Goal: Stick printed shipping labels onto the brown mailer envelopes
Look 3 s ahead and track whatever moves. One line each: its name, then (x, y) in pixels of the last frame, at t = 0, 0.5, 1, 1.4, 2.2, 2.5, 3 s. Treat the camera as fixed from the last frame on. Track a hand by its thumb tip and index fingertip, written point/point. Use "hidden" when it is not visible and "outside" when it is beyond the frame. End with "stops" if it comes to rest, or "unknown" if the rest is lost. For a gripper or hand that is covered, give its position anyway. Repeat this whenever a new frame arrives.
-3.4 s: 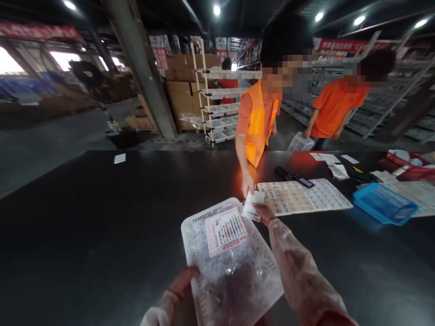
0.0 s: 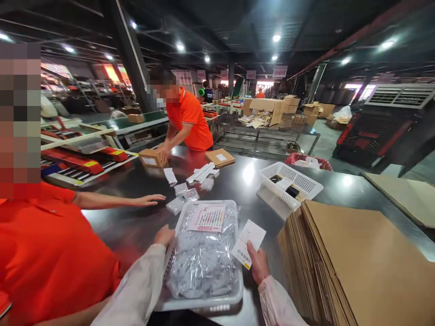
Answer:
strip of printed shipping labels: (249, 244) outside outside outside outside outside outside
left hand: (189, 224)/(189, 230) outside outside outside outside outside outside

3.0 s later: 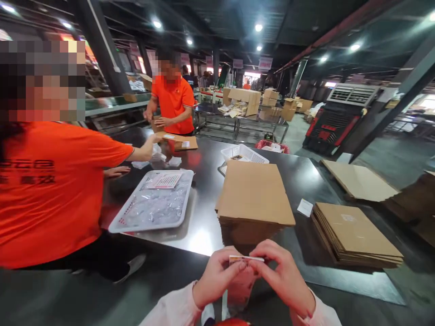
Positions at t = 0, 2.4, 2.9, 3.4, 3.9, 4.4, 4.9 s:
strip of printed shipping labels: (243, 272) (117, 250) (215, 243) (247, 243) (257, 241) (230, 227) (129, 233)
flat brown cardboard mailer: hidden (249, 188) (249, 188) (249, 188) (249, 188) (258, 193) (170, 171)
white printed shipping label: hidden hidden hidden hidden (252, 191) (253, 192) (168, 175)
left hand: (247, 262)/(245, 270) (122, 263)/(139, 252) (213, 249)/(218, 248) (254, 264)/(259, 258) (264, 264)/(267, 257) (230, 202)/(227, 196) (103, 217)/(110, 217)

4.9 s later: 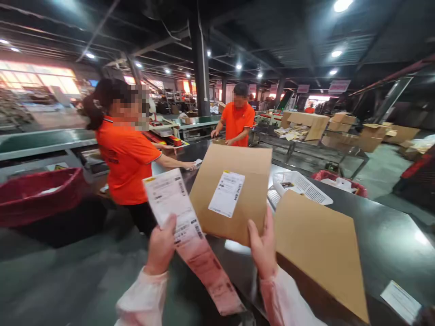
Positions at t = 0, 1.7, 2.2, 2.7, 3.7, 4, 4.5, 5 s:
strip of printed shipping labels: (187, 235) (273, 274) (223, 219) (189, 253) (299, 313) (270, 311) (270, 250) (169, 238)
flat brown cardboard mailer: (231, 192) (215, 214) (215, 214) hidden hidden hidden hidden hidden
flat brown cardboard mailer: (319, 249) (319, 249) (273, 207) (209, 210) (209, 210) (209, 210) (209, 210) hidden
flat brown cardboard mailer: hidden hidden (313, 246) (313, 246) (313, 246) (313, 246) (316, 251) (215, 198)
white printed shipping label: (227, 194) (216, 214) hidden hidden hidden hidden hidden hidden
white printed shipping label: hidden hidden hidden hidden (305, 251) (301, 246) (304, 248) (217, 201)
left hand: (177, 214)/(179, 215) (279, 247)/(280, 252) (219, 214)/(222, 214) (190, 252)/(193, 250) outside outside (277, 224)/(278, 225) (170, 240)/(167, 235)
right hand: (251, 222)/(266, 205) (306, 306)/(298, 268) (298, 245)/(312, 224) (215, 226)/(218, 217) (310, 233)/(311, 234) (286, 247)/(291, 228) unknown

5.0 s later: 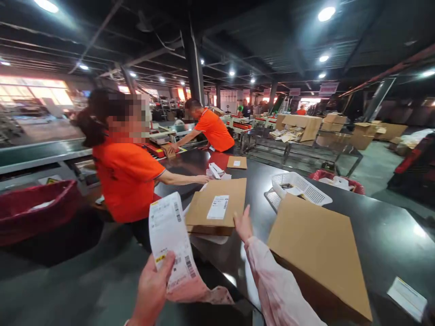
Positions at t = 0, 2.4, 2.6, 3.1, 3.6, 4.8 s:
strip of printed shipping labels: (173, 249) (227, 249) (235, 257) (254, 276) (274, 280) (183, 228)
flat brown cardboard mailer: (217, 205) (193, 216) hidden hidden hidden hidden
flat brown cardboard mailer: (319, 249) (266, 211) (214, 208) (212, 218) (212, 218) hidden
flat brown cardboard mailer: hidden (300, 234) (300, 234) (300, 234) (300, 234) (232, 197)
white printed shipping label: hidden hidden hidden hidden (287, 238) (233, 201)
left hand: (174, 251)/(170, 245) (213, 214)/(215, 215) unknown
right hand: (233, 209)/(240, 201) (283, 223)/(290, 211) (228, 205)/(234, 200) (258, 264)/(256, 256) (296, 223)/(298, 227) (264, 210)/(266, 203)

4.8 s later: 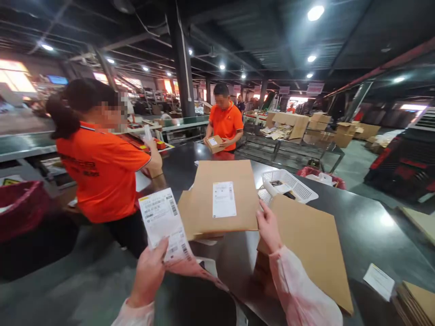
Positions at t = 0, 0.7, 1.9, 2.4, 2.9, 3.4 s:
strip of printed shipping labels: (167, 231) (249, 286) (270, 267) (161, 237) (209, 260) (286, 313)
flat brown cardboard mailer: (222, 196) (197, 219) (197, 219) hidden hidden hidden
flat brown cardboard mailer: (309, 249) (309, 249) (306, 243) (220, 203) (200, 213) (200, 213)
white printed shipping label: (224, 199) (194, 220) (194, 220) hidden hidden hidden
left hand: (168, 240)/(166, 237) (253, 264)/(249, 268) (281, 234)/(278, 232) (168, 242)/(166, 235) (205, 273)/(208, 266) (293, 297)/(284, 304)
right hand: (255, 208)/(257, 201) (249, 276)/(247, 268) (333, 270)/(343, 271) (251, 214)/(249, 202) (212, 263)/(209, 242) (294, 297)/(286, 293)

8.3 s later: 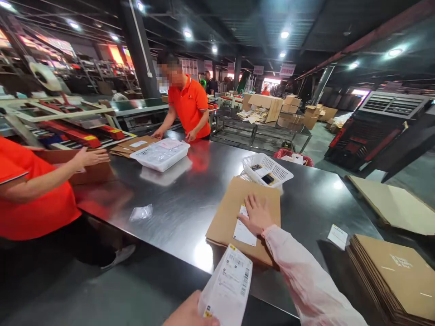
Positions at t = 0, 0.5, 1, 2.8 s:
strip of printed shipping labels: (227, 288) hidden hidden (228, 249)
flat brown cardboard mailer: (245, 217) (249, 222) (317, 266) (318, 280)
flat brown cardboard mailer: hidden hidden (247, 219) (262, 220)
right hand: (238, 217)/(245, 199) (270, 240)/(279, 230) (316, 285)/(321, 260) (283, 243)/(285, 228)

